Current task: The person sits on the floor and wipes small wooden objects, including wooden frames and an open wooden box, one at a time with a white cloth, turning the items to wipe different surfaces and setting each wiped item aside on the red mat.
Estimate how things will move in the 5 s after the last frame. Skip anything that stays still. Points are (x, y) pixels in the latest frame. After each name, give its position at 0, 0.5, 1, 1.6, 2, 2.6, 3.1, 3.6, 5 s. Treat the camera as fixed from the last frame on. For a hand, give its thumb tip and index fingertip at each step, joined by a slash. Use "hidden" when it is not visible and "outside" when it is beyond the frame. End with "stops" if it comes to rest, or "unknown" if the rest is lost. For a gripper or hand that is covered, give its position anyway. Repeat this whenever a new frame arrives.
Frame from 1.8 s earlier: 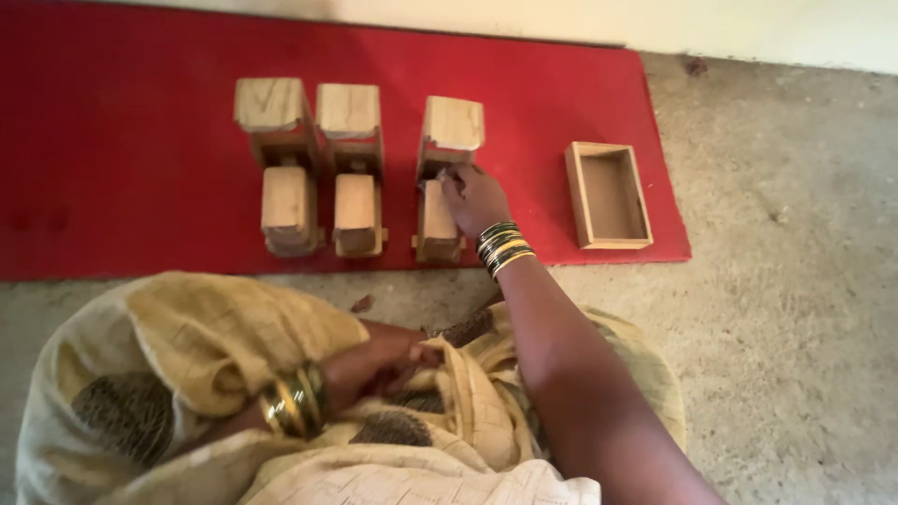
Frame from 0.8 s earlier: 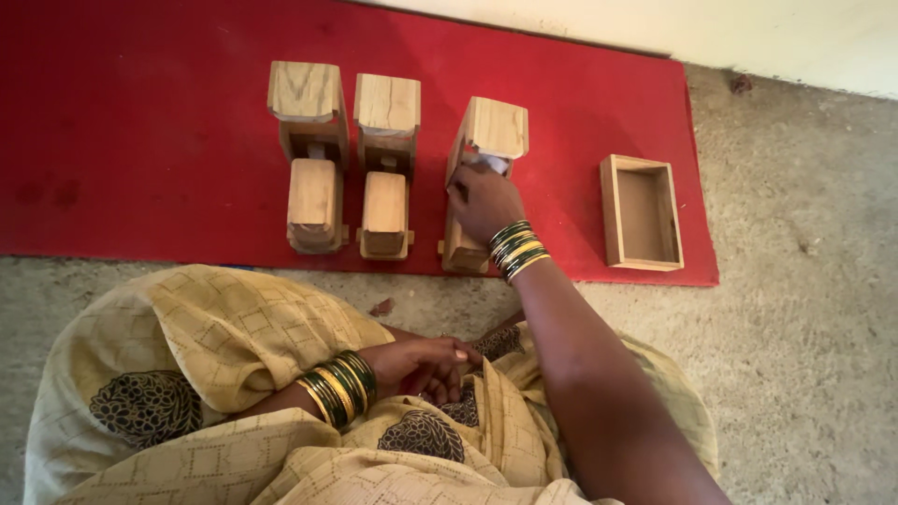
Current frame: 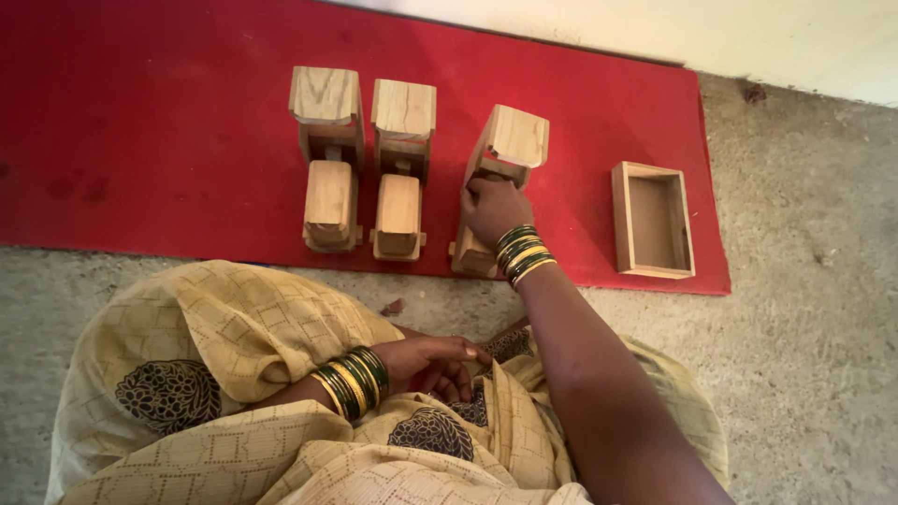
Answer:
small white cloth: (501, 170) (513, 168) (531, 138) (537, 162) (534, 156) (514, 227) (469, 187) (463, 194) (471, 194)
right hand: (464, 191)/(467, 192) (472, 189)/(475, 187) (498, 156)/(517, 117) (555, 150)/(541, 137) (555, 146)/(546, 134) (517, 212)/(512, 205) (461, 184)/(482, 143) (477, 186)/(474, 168) (499, 172)/(503, 194)

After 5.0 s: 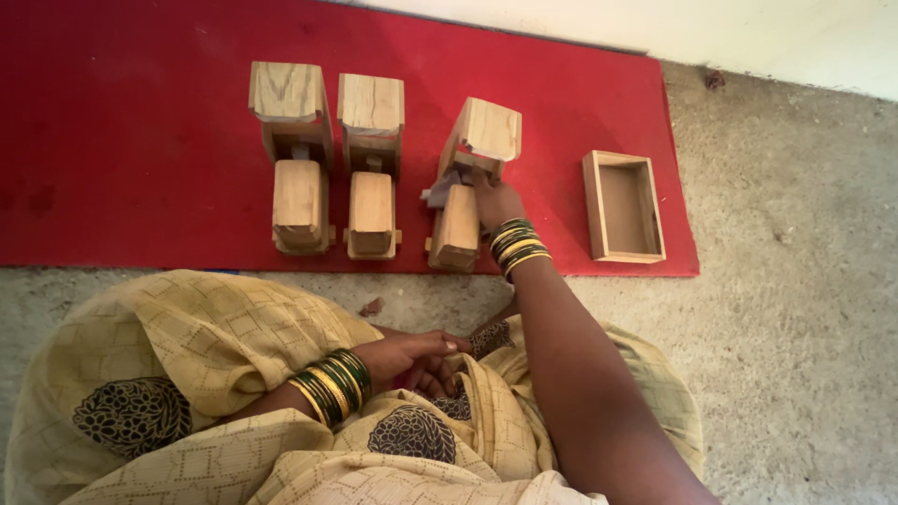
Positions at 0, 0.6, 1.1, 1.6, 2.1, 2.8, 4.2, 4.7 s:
small white cloth: (445, 188) (502, 179) (509, 172) (488, 207) (457, 283) (558, 310) (547, 307) (494, 269)
left hand: (451, 344)/(470, 349) (452, 345)/(470, 351) (452, 344)/(471, 349) (450, 335)/(472, 348) (442, 323)/(461, 322) (443, 328)/(447, 309) (550, 321)/(540, 313) (427, 299)/(434, 287)
right hand: (472, 166)/(477, 187) (503, 166)/(524, 153) (512, 165)/(515, 142) (474, 215)/(478, 205) (475, 278)/(471, 255) (586, 303)/(573, 279) (564, 304)/(565, 287) (523, 266)/(510, 240)

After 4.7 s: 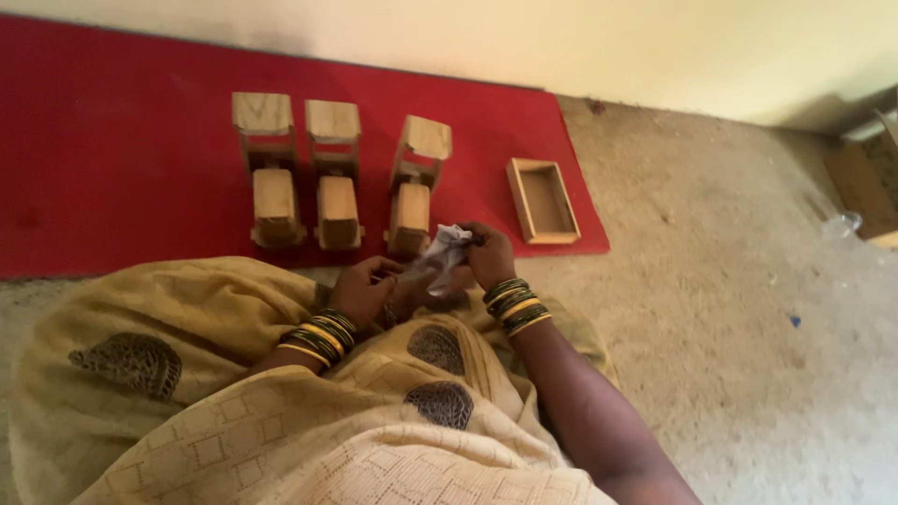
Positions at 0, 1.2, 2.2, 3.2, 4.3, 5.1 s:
small white cloth: (445, 254) (429, 260) (396, 256) (468, 254) (425, 284) (424, 283)
wooden toy truck: (417, 181) (417, 241) (431, 249) (389, 189) (210, 164) (201, 171)
left hand: (392, 280)/(396, 271) (391, 249)/(419, 266) (394, 269)/(419, 282) (343, 237)/(358, 237) (194, 176)/(218, 187) (203, 179)/(183, 178)
right hand: (468, 248)/(455, 228) (426, 268)/(411, 236) (407, 258)/(409, 255) (492, 249)/(488, 244) (437, 276)/(428, 266) (437, 273)/(447, 235)

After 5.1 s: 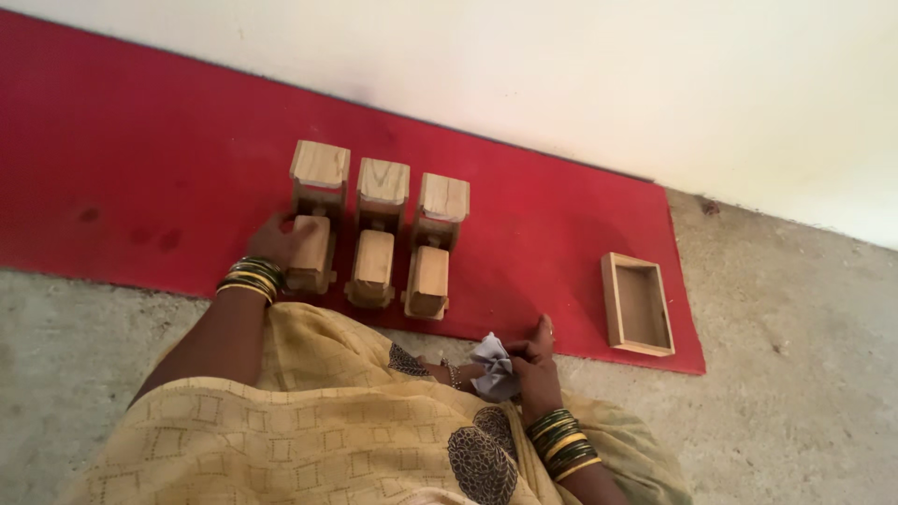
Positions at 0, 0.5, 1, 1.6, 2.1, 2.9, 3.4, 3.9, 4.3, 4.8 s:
small white cloth: (494, 366) (494, 365) (493, 363) (624, 305) (600, 293) (513, 318) (496, 294) (476, 293) (512, 312) (450, 331)
open wooden box: (638, 304) (638, 304) (638, 304) (637, 304) (635, 301) (481, 295) (483, 308) (491, 320) (485, 310) (488, 313)
left hand: (315, 224)/(298, 217) (332, 239)/(296, 211) (330, 223)/(296, 180) (370, 301)/(360, 274) (446, 337)/(456, 337) (442, 297)/(456, 299) (451, 315)/(461, 313) (451, 312)/(467, 316) (446, 310)/(446, 316) (443, 297)/(463, 307)
right hand: (510, 359)/(529, 321) (511, 359)/(505, 351) (516, 355)/(519, 345) (637, 309)/(635, 305) (606, 305)/(614, 308) (532, 296)/(526, 288) (495, 310)/(490, 286) (459, 339)/(452, 304) (508, 313)/(509, 291) (468, 325)/(459, 317)

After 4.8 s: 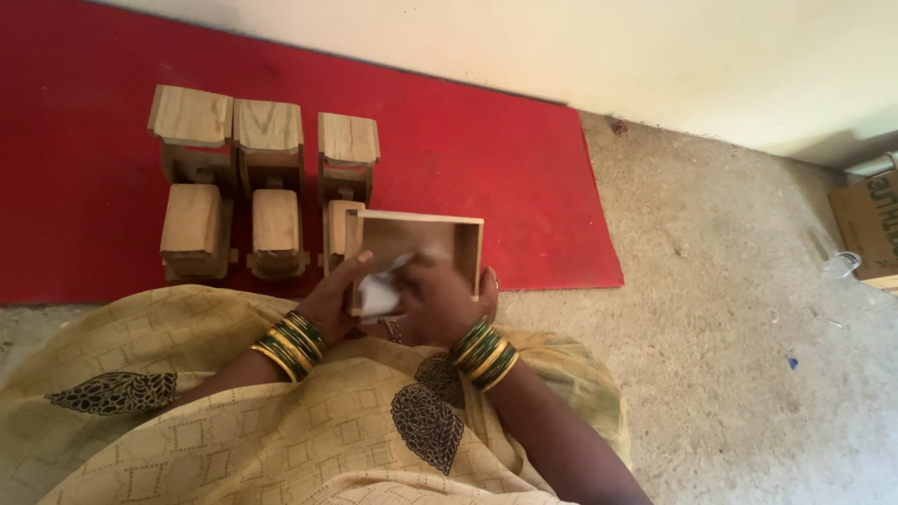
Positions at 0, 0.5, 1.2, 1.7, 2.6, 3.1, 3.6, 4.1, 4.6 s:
small white cloth: (379, 290) (414, 266) (406, 272) (405, 259) (404, 232) (376, 260) (490, 241) (513, 256) (411, 328)
open wooden box: (417, 264) (420, 265) (424, 256) (430, 257) (422, 241) (418, 238) (432, 286) (447, 255) (388, 203)
left hand: (365, 254)/(389, 261) (371, 255)/(384, 266) (341, 234)/(391, 251) (378, 254)/(406, 270) (364, 241)/(402, 252) (356, 231)/(396, 245) (378, 252)/(425, 283) (389, 257)/(411, 297) (390, 263)/(395, 259)
right hand: (397, 280)/(386, 273) (420, 275)/(413, 242) (391, 291)/(398, 279) (515, 232)/(482, 223) (378, 286)/(393, 228) (359, 343)/(364, 273) (471, 223)/(493, 202) (512, 242)/(486, 234) (452, 281)/(439, 276)

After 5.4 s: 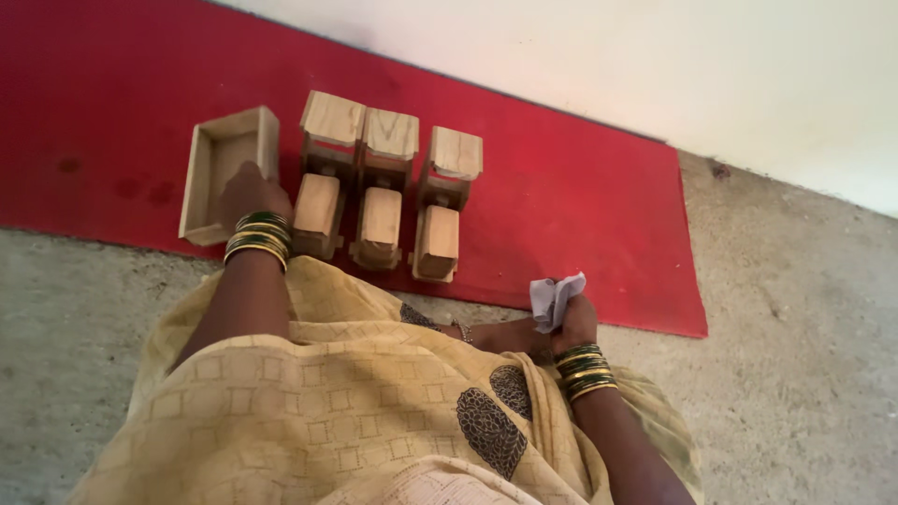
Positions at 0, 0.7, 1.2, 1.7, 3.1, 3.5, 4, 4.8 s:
small white cloth: (554, 300) (536, 301) (518, 299) (511, 278) (503, 274) (483, 291) (497, 246) (482, 245)
wooden toy truck: (446, 203) (446, 203) (446, 203) (476, 215) (491, 216) (496, 219) stops
open wooden box: (229, 175) (244, 189) stops
left hand: (274, 176)/(260, 181) (284, 203)/(284, 205) (429, 248)/(432, 195) (492, 276)/(454, 219) (487, 291)/(468, 217) (470, 288)/(478, 217) (469, 300)/(463, 275) (467, 289)/(464, 272)
right hand: (568, 288)/(552, 282) (552, 289)/(532, 283) (543, 281)/(524, 277) (528, 270)/(521, 260) (494, 295)/(495, 291) (481, 311)/(477, 294) (472, 308)/(477, 268) (476, 298)/(460, 274)

